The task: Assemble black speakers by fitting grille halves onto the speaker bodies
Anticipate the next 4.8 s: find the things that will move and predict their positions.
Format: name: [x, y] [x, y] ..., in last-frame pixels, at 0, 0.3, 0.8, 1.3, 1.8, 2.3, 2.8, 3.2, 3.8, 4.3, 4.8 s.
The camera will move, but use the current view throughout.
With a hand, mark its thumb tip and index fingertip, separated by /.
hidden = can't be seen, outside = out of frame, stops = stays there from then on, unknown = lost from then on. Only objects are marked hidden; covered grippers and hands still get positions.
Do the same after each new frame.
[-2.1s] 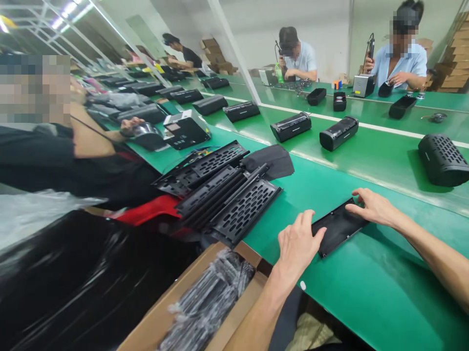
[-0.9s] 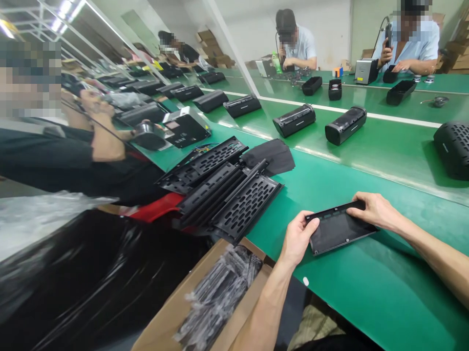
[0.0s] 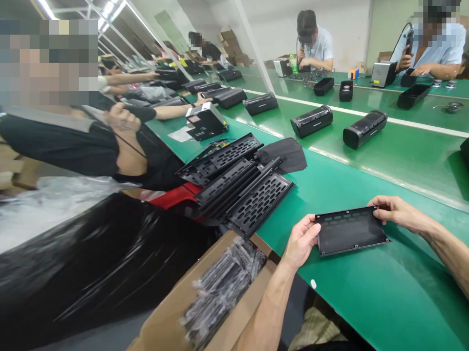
black perforated grille half: [350, 230] [351, 230] [347, 228] [347, 227] [348, 223] [334, 248] [318, 235] [320, 231] [334, 244] [332, 230] [332, 208]
black mesh fabric sheet: [350, 234] [351, 234] [347, 231] [347, 230] [348, 226] [334, 248] [318, 235] [320, 232] hidden hidden hidden
black speaker body: [365, 129] [365, 129] [365, 129] [365, 129] [365, 129] [365, 129] [374, 130] [415, 143] [334, 252] [318, 250] [322, 211]
left hand: [322, 224]/[322, 223] [321, 224]/[321, 221] [319, 225]/[319, 219] [318, 224]/[319, 217] [313, 221]/[318, 218] [325, 214]/[358, 248] [302, 210]/[342, 224] [296, 213]/[331, 202] [318, 237]/[344, 204] [319, 224]/[336, 194] [323, 203]/[321, 178]
right hand: [372, 218]/[367, 214] [375, 218]/[368, 213] [373, 224]/[375, 223] [375, 226]/[372, 222] [375, 212]/[380, 215] [357, 177]/[362, 182] [387, 122]/[385, 130] [448, 146]/[405, 144] [361, 233]/[359, 174] [359, 227]/[350, 177] [363, 228]/[380, 188]

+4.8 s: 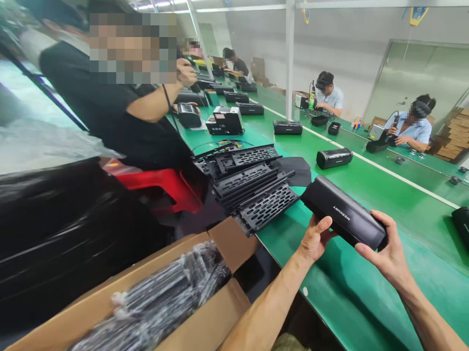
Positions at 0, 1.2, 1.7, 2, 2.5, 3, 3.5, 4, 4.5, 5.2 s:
black perforated grille half: [333, 224] [351, 248] [350, 244] [350, 243] [359, 246] [356, 247] [355, 220] [350, 217] [350, 229] [352, 229]
black speaker body: [344, 213] [362, 230] [359, 225] [360, 224] [366, 226] [363, 227] [360, 210] [352, 225] [352, 232] [356, 215]
left hand: [329, 217]/[325, 199] [346, 248]/[335, 203] [328, 232]/[319, 198] [328, 233]/[319, 199] [335, 239]/[328, 199] [334, 239]/[329, 203] [341, 204]/[336, 195] [328, 223]/[330, 219] [328, 227]/[331, 226] unknown
right hand: [359, 244]/[373, 215] [374, 253]/[367, 217] [373, 251]/[376, 220] [376, 252]/[382, 213] [385, 249]/[386, 217] [382, 248]/[384, 217] [371, 225]/[378, 208] [366, 225]/[363, 222] [366, 239]/[363, 224] [360, 199]/[364, 215]

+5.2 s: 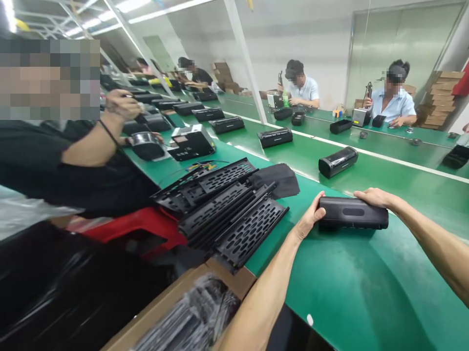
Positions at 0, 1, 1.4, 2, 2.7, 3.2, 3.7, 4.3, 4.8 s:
black perforated grille half: [352, 226] [358, 242] [350, 253] [356, 247] [345, 237] [429, 181] hidden hidden [456, 196]
black speaker body: [353, 213] [358, 248] [350, 260] [358, 234] [347, 224] [429, 193] hidden hidden [454, 206]
black perforated grille half: hidden hidden hidden hidden hidden hidden hidden [219, 203] [352, 265]
black mesh fabric sheet: hidden hidden hidden hidden hidden hidden hidden [290, 187] [364, 205]
right hand: [354, 194]/[362, 209] [385, 225]/[384, 220] [375, 228]/[374, 226] [370, 209]/[370, 208] [358, 241]/[348, 204] [432, 178]/[439, 189] [358, 191]/[362, 196] [303, 190]/[305, 194] [373, 208]/[377, 195]

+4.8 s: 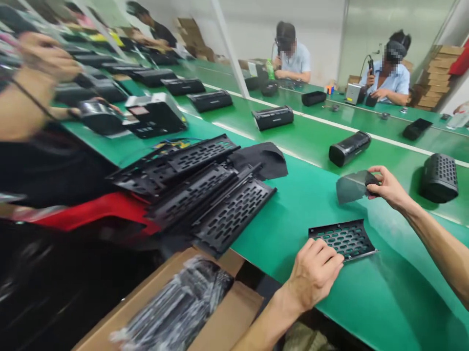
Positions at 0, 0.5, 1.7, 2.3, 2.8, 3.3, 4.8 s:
black perforated grille half: [341, 242] [345, 249] [341, 242] [341, 241] [341, 243] [341, 248] [340, 251]
black mesh fabric sheet: [355, 185] [342, 241] [340, 246] [341, 245] [341, 247] [341, 251] [340, 254]
left hand: [341, 263]/[342, 263] [326, 229]/[324, 218] [316, 228]/[309, 231] [318, 235]/[312, 229] [315, 235]/[313, 230] [321, 233]/[316, 235] [323, 235]/[317, 236]
right hand: [364, 188]/[369, 175] [356, 242]/[346, 215] [360, 225]/[360, 222] [360, 227]/[362, 225] [363, 231]/[360, 223] [357, 227]/[357, 231] [351, 231]/[347, 232]

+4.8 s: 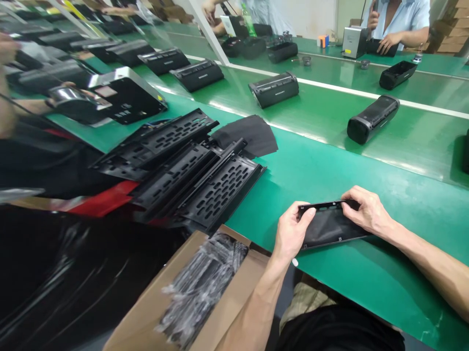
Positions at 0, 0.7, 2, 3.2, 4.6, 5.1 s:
black perforated grille half: [335, 223] [335, 224] [333, 216] [331, 216] [302, 217] [312, 211]
black mesh fabric sheet: [335, 226] [335, 228] [333, 220] [331, 220] [302, 217] [312, 212]
black speaker body: [373, 119] [373, 119] [373, 119] [373, 119] hidden [356, 131]
left hand: [316, 209]/[311, 210] [315, 208]/[311, 210] [303, 208]/[306, 205] [304, 216]/[307, 203] [282, 200]/[325, 199] [283, 212]/[322, 188]
right hand: [346, 203]/[342, 205] [345, 204]/[343, 202] [356, 206]/[359, 206] [356, 207]/[361, 205] unknown

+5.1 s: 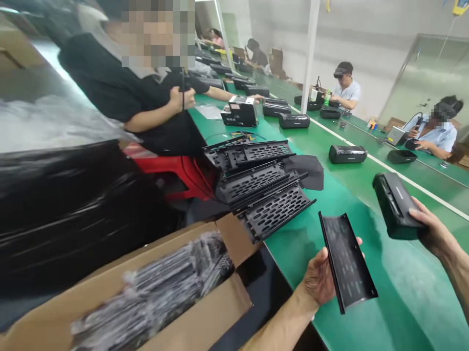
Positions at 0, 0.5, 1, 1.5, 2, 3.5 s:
black perforated grille half: [347, 260] [348, 267] [352, 270] [367, 260] [389, 275] [366, 264]
black speaker body: [398, 205] [371, 257] [372, 258] [376, 242] [395, 255] [376, 253]
left hand: [327, 249]/[358, 242] [345, 261]/[358, 242] [352, 262]/[359, 234] [346, 242]/[341, 215] [355, 259]/[355, 212] [350, 229]/[344, 213]
right hand: [408, 207]/[404, 196] [385, 285]/[379, 235] [387, 285]/[380, 236] [392, 272]/[410, 238] [423, 286]/[435, 240] [407, 253]/[394, 234]

